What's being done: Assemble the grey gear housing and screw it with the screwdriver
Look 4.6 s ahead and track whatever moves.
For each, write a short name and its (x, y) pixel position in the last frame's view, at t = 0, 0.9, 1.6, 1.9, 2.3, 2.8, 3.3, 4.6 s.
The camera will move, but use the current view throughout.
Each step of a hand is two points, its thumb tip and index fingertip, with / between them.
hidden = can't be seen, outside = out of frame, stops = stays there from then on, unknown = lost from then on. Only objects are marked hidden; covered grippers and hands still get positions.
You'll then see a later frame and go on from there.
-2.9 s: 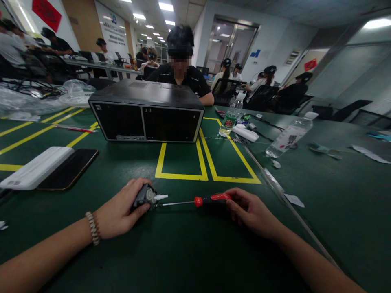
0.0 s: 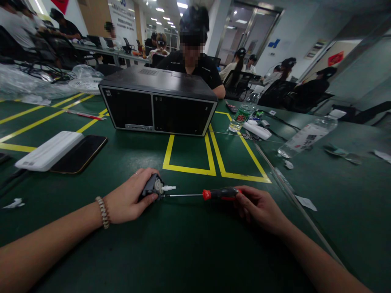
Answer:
right hand: (233, 194)/(227, 190) (233, 197)/(228, 192) (233, 197)/(228, 190) (235, 203)/(229, 189) (234, 202)/(229, 188) (233, 202)/(229, 187) (232, 201)/(229, 188) (233, 199)/(228, 189)

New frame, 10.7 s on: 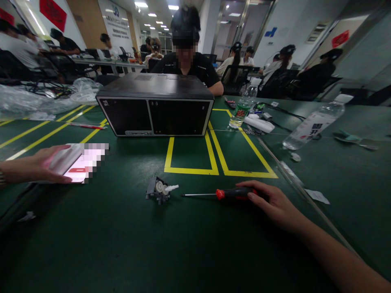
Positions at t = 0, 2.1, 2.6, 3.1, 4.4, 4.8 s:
grey gear housing: (158, 190) (158, 190) (158, 190) (158, 190) hidden (178, 183)
red and black screwdriver: (225, 195) (225, 195) (225, 195) (225, 195) (226, 198) (246, 189)
left hand: (72, 173)/(68, 146) (80, 154)/(66, 144) (83, 157)/(67, 146) (80, 150)/(66, 144) unknown
right hand: (248, 191)/(236, 186) (247, 192)/(237, 186) (248, 191)/(237, 186) (247, 192)/(237, 186) (241, 213)/(233, 200) (260, 185)/(251, 184)

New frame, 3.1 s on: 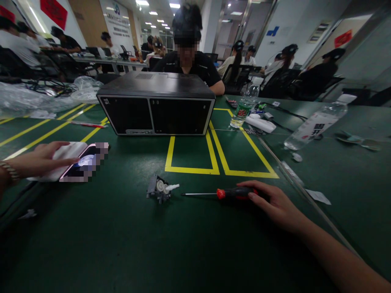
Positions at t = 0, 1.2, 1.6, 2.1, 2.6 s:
grey gear housing: (159, 188) hidden (175, 184) (178, 187) (179, 186)
red and black screwdriver: (225, 194) (226, 198) (247, 189) (241, 191) (239, 190)
right hand: (248, 191)/(237, 186) (242, 213)/(234, 200) (261, 185)/(252, 184) (259, 192)/(250, 187) (257, 185)/(248, 182)

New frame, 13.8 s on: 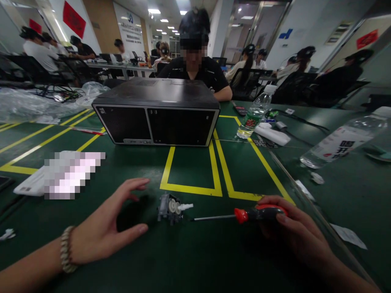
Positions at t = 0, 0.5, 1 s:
red and black screwdriver: (247, 215) (240, 219) (240, 216)
left hand: (143, 217)/(147, 181) (163, 218)/(169, 195) (164, 217)/(170, 195)
right hand: (273, 210)/(260, 202) (268, 217)/(254, 208) (268, 216)/(253, 207)

